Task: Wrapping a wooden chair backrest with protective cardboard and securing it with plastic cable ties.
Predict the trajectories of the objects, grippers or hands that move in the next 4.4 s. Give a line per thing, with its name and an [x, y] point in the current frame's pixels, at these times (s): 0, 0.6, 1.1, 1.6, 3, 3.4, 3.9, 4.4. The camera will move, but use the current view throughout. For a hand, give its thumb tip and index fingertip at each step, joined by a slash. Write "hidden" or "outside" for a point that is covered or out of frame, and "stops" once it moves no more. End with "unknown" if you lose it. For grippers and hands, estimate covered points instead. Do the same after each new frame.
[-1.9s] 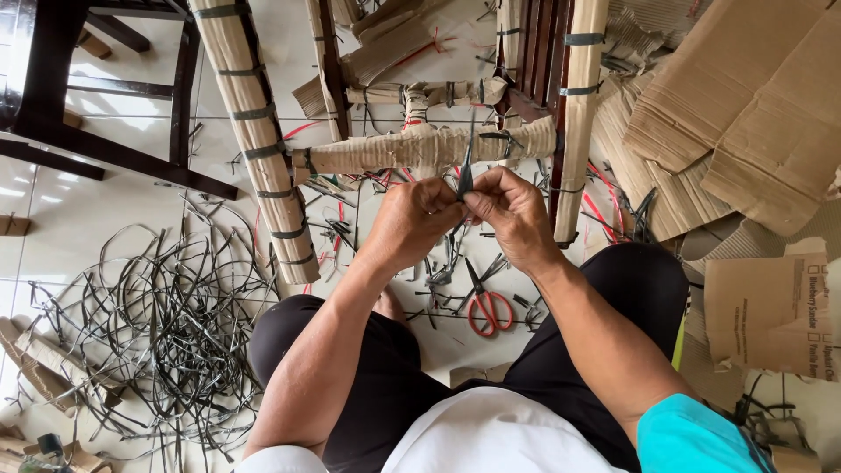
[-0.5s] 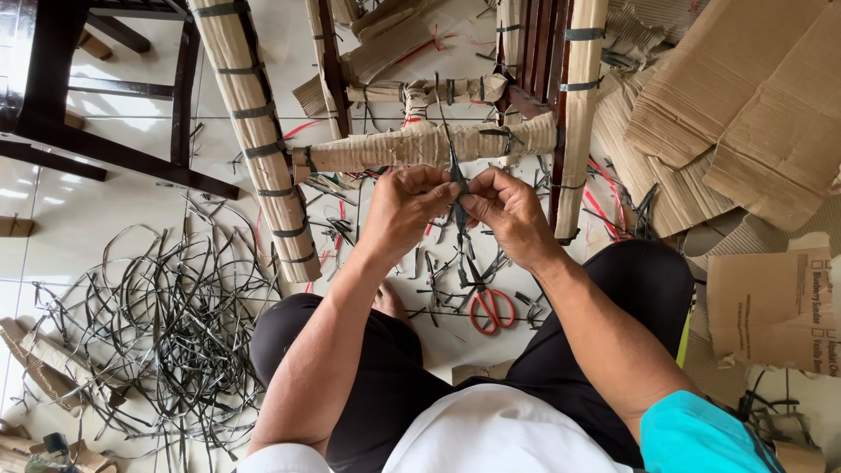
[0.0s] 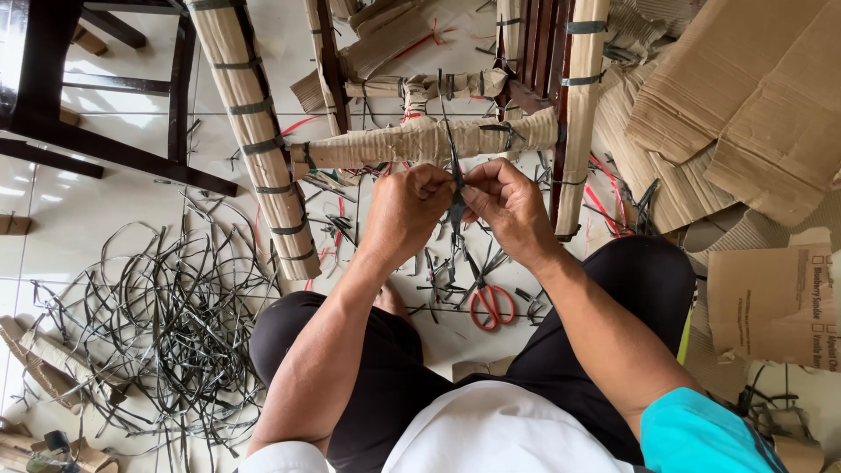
black plastic tying strip: [457, 194] [460, 194] [466, 183] [429, 127] [388, 142] [413, 232] [409, 237] [370, 227]
left hand: [453, 191]/[455, 185] [454, 198]/[452, 196] [415, 153]/[418, 157] [321, 124]/[329, 131] [379, 141]/[387, 148] [418, 151]/[424, 161] [399, 143]/[405, 153] [280, 128]/[284, 136]
right hand: [465, 191]/[465, 180] [464, 196]/[461, 190] [519, 169]/[512, 165] [546, 158]/[538, 149] [433, 236]/[413, 201] [423, 230]/[390, 224] [415, 260]/[416, 270] [459, 273]/[454, 285]

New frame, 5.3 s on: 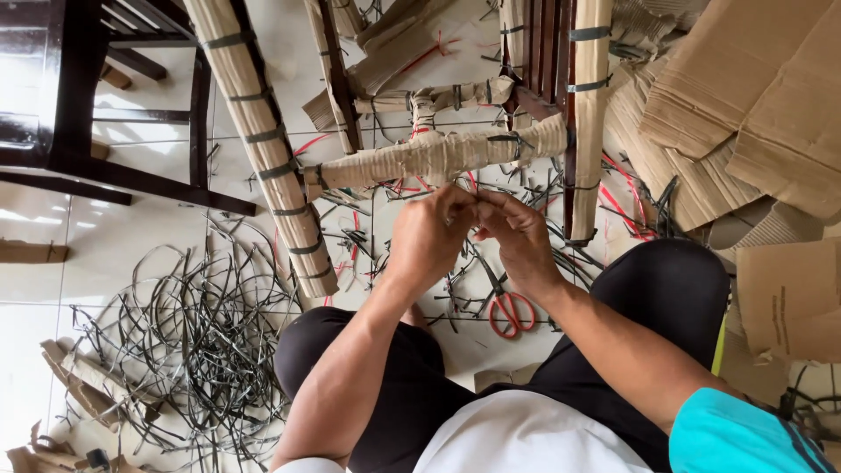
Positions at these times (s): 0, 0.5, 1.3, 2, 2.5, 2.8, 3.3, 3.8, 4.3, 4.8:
black plastic tying strip: [473, 201] [479, 204] [477, 183] [475, 137] [470, 143] [468, 151] [450, 164] [449, 186] [443, 190] [459, 176]
left hand: [472, 209]/[473, 203] [483, 190]/[474, 163] [474, 162]/[448, 93] [472, 132]/[460, 117] [458, 130]/[446, 104] [467, 128]/[454, 107] [442, 122]/[452, 123] [438, 174]/[450, 170] [451, 163]/[453, 177] [464, 178]/[470, 178]
right hand: [484, 207]/[470, 195] [503, 196]/[495, 207] [469, 171]/[465, 174] [455, 168]/[455, 168] [458, 166]/[463, 165] [455, 159]/[462, 152] [449, 177]/[446, 191] [459, 199]/[446, 201] [446, 227]/[439, 234] [472, 178]/[469, 158]

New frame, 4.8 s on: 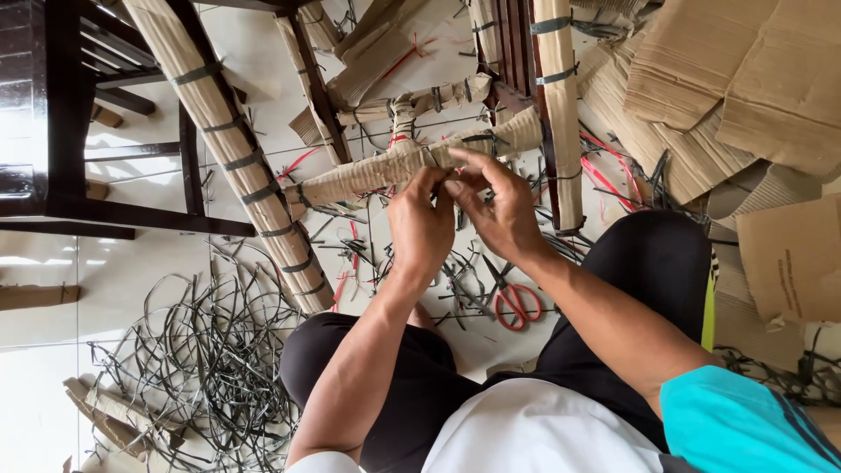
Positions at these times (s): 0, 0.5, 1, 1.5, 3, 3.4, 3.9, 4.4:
left hand: [448, 179]/[453, 180] [449, 192]/[443, 169] [439, 195]/[441, 205] [432, 185]/[434, 184] [410, 158]/[413, 158] [407, 144]/[409, 141] [429, 175]/[436, 176] [426, 162]/[437, 155]
right hand: [454, 179]/[449, 160] [473, 162]/[465, 164] [454, 189]/[448, 198] [450, 198]/[447, 167] [445, 202]/[449, 213] [450, 188]/[449, 199] [457, 194]/[458, 205] [445, 183]/[445, 194]

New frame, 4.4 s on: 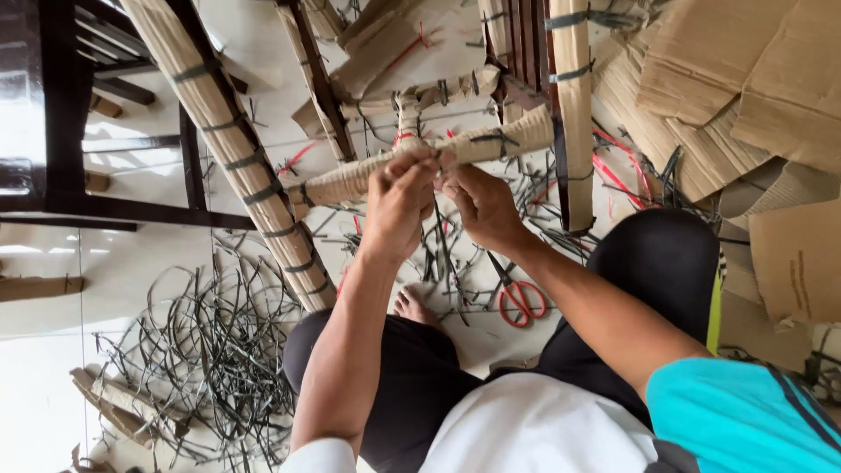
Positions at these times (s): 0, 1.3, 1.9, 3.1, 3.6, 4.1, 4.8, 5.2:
black plastic tying strip: [436, 189] [449, 187] [446, 186] [443, 185] [452, 206] [451, 205] hidden hidden
left hand: [430, 168]/[442, 161] [446, 183]/[453, 194] [444, 194]/[450, 196] [420, 213]/[427, 196] [437, 216]/[446, 213] [450, 219]/[457, 219] [437, 191]/[420, 191] [431, 192]/[424, 208]
right hand: [449, 187]/[449, 199] [461, 179]/[454, 178] [457, 183]/[446, 175] [462, 140]/[460, 152] [468, 159]/[465, 166] [461, 202]/[454, 210] [509, 283]/[510, 290] [515, 299]/[519, 284]

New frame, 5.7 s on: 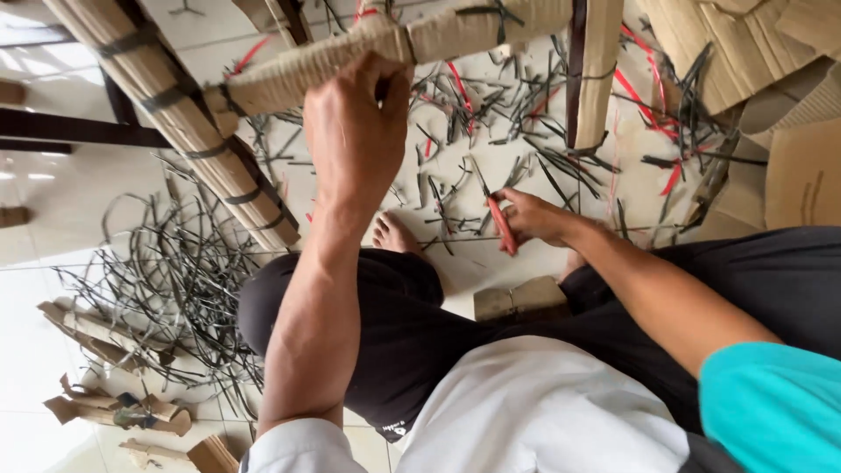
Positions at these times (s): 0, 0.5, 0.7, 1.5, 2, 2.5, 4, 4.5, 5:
red-handled scissors: [495, 210] [488, 176] [477, 158] [455, 137] [455, 158] [503, 214] stops
black plastic tying strip: [406, 83] [408, 76] [411, 79] [403, 85] [360, 118] [321, 158] [377, 92] [439, 74] [417, 50]
left hand: [395, 69]/[402, 86] [387, 93]/[384, 109] [393, 91]/[390, 107] [395, 93]/[390, 112] [333, 83]/[340, 90] [257, 126]/[230, 86] [281, 76]/[292, 76] [340, 96]/[324, 92] [363, 66]/[361, 61]
right hand: [498, 227]/[486, 209] [479, 197]/[456, 180] [464, 173]/[442, 162] [431, 153]/[422, 142] [433, 178]/[435, 165] [498, 224]/[501, 206] [421, 60]/[421, 57] outside outside

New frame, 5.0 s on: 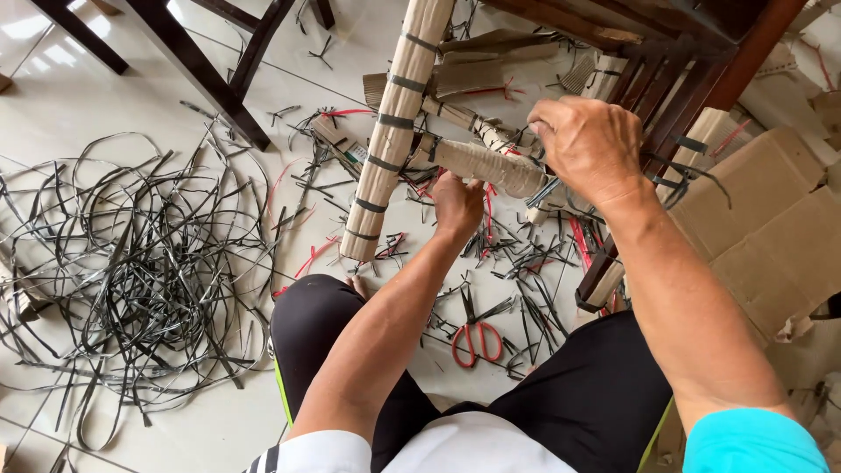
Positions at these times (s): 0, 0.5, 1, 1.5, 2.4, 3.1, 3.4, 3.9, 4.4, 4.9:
black plastic tying strip: [541, 192] [521, 184] [506, 208] [493, 235] [571, 239] [592, 229] [600, 236] [590, 228] [598, 228] [599, 235]
left hand: [480, 177]/[478, 173] [496, 194]/[515, 215] [508, 197]/[511, 207] [506, 198]/[522, 203] [569, 234]/[569, 239] [590, 230]/[591, 234] [596, 233]/[589, 233] [591, 239]/[581, 223] [594, 229]/[589, 231] [611, 238]/[614, 227]
right hand: [537, 123]/[533, 125] [541, 165]/[539, 173] [504, 221]/[497, 236] [492, 252]/[486, 268] [582, 260]/[583, 239] [603, 234]/[601, 240] [606, 235]/[604, 233] [611, 236]/[599, 250] [625, 240]/[612, 238] [624, 245]/[613, 246]

